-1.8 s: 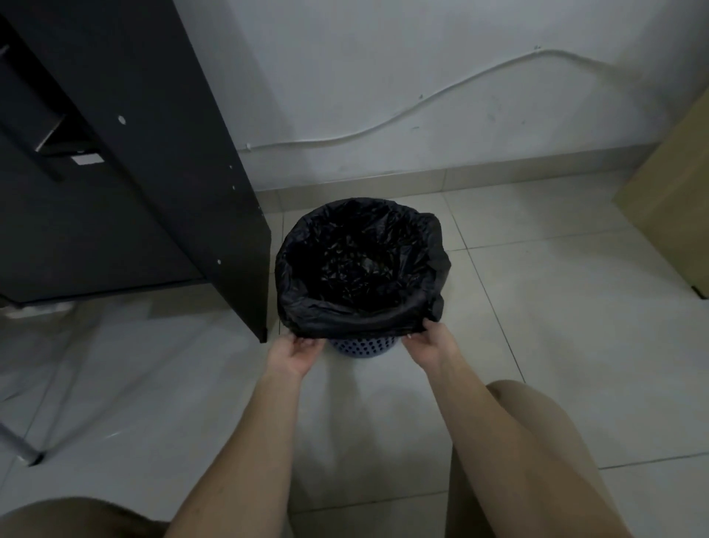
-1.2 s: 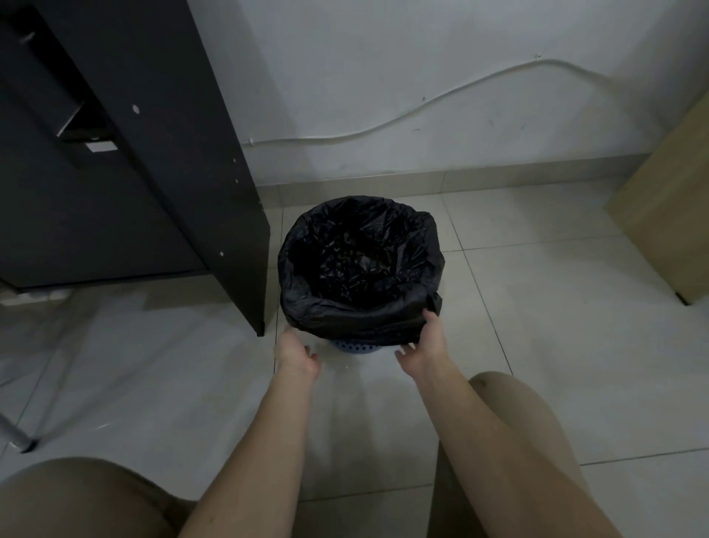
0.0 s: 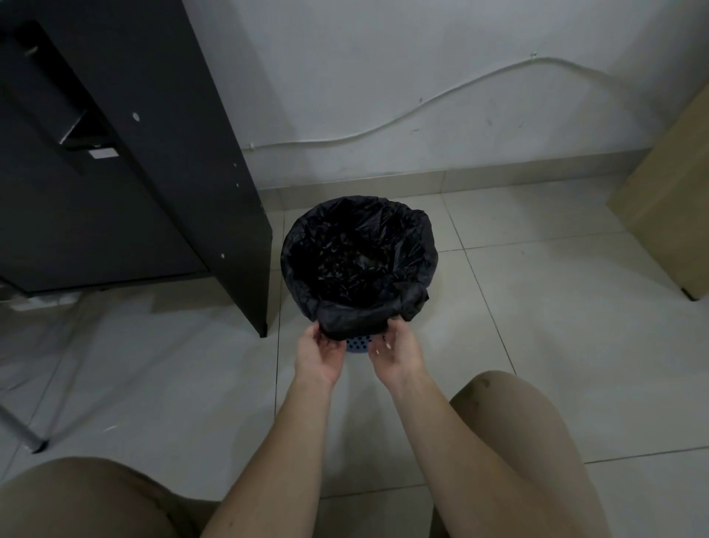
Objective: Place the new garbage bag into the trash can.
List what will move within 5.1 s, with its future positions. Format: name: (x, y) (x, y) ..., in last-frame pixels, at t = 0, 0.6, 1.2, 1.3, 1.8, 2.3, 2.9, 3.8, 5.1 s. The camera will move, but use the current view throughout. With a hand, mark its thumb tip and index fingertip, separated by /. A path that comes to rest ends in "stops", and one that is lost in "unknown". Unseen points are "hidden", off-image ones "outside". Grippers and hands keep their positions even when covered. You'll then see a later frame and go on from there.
black garbage bag: (359, 266) (356, 257) (355, 250) (355, 249) (359, 247) (358, 248) (359, 248) (360, 250) (346, 261)
blue perforated trash can: (359, 294) (358, 290) (357, 284) (356, 284) (358, 281) (357, 281) (358, 281) (358, 282) (346, 281)
left hand: (324, 319)/(333, 313) (325, 321)/(326, 309) (328, 293)/(337, 294) (329, 295)/(327, 293) (316, 282)/(321, 284) (311, 285)/(315, 285) (319, 277)/(318, 279) (328, 283)/(336, 286) (299, 323)/(303, 317)
right hand: (383, 322)/(384, 312) (382, 310)/(378, 306) (380, 289)/(376, 289) (381, 289)/(378, 288) (377, 292)/(374, 291) (377, 292)/(377, 296) (380, 293)/(381, 299) (364, 295)/(363, 301) (382, 319)/(374, 330)

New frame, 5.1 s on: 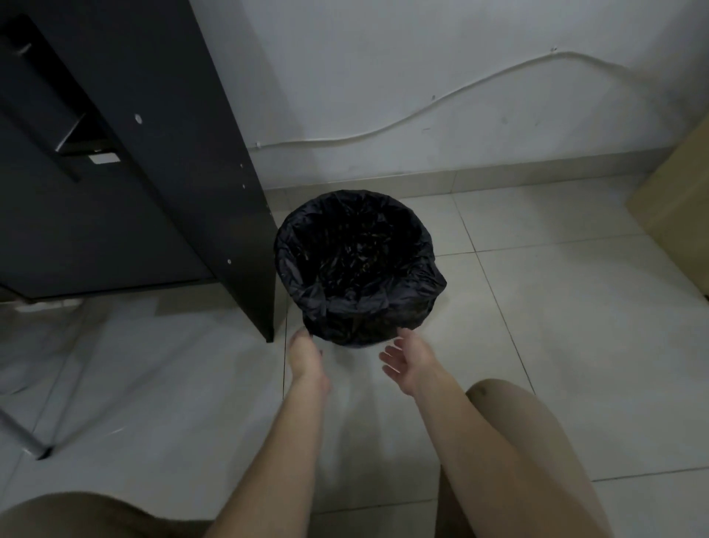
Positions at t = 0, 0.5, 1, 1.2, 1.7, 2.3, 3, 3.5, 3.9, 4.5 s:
black garbage bag: (357, 267) (359, 263) (356, 264) (358, 261) (356, 257) (356, 249) stops
left hand: (308, 332)/(312, 325) (324, 324)/(326, 317) (331, 318)/(340, 310) (328, 321)/(335, 313) (316, 315)/(323, 304) (325, 286)/(332, 290) (323, 278)/(326, 289) (317, 273)/(325, 287) (327, 288)/(330, 288) (326, 283)/(345, 289)
right hand: (394, 328)/(385, 339) (390, 313)/(381, 312) (389, 312)/(385, 300) (394, 312)/(391, 301) (404, 288)/(388, 295) (380, 288)/(377, 291) (375, 291)/(371, 289) (375, 292)/(373, 291) (375, 291)/(372, 290) (367, 292)/(365, 296)

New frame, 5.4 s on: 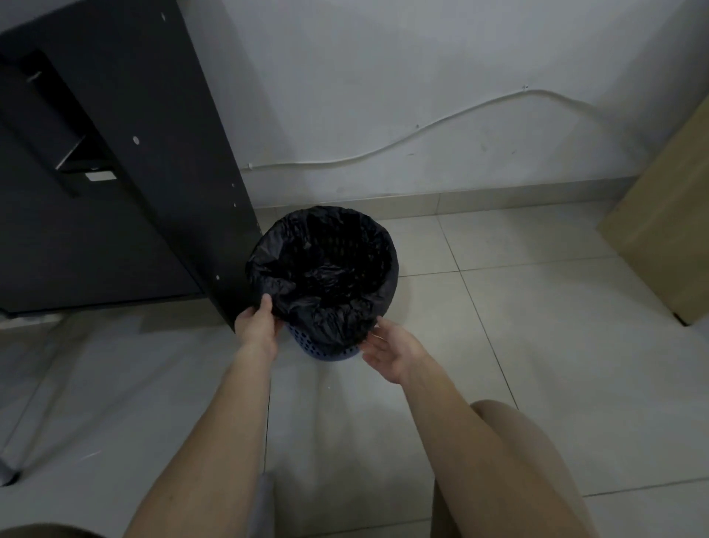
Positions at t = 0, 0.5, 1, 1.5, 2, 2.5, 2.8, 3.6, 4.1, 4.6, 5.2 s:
left hand: (271, 298)/(273, 304) (318, 331)/(323, 327) (320, 330)/(329, 324) (325, 327)/(329, 321) (319, 324)/(328, 317) (332, 304)/(339, 305) (333, 306)/(336, 308) (335, 311)/(336, 316) (310, 305)/(306, 308) (289, 308)/(280, 318) (330, 335)/(337, 329)
right hand: (373, 319)/(361, 330) (355, 319)/(342, 322) (370, 312)/(354, 308) (369, 319)/(367, 310) (373, 304)/(360, 306) (351, 293)/(340, 304) (351, 295)/(343, 302) (350, 305)/(344, 314) (363, 305)/(366, 306) (387, 310)/(376, 329) (379, 315)/(367, 312)

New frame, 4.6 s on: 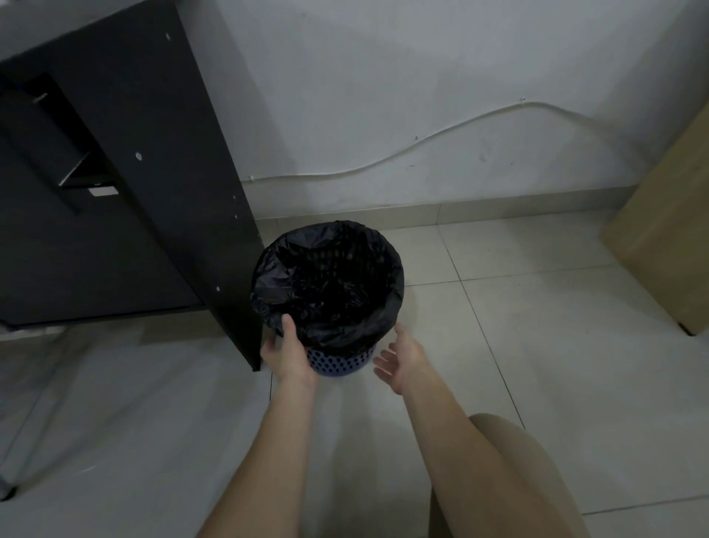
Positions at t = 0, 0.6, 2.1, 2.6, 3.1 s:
left hand: (289, 320)/(280, 330) (330, 347)/(337, 341) (340, 320)/(339, 319) (332, 321)/(333, 319) (337, 318)/(339, 317)
right hand: (387, 322)/(376, 341) (379, 326)/(367, 324) (367, 305)/(359, 304) stops

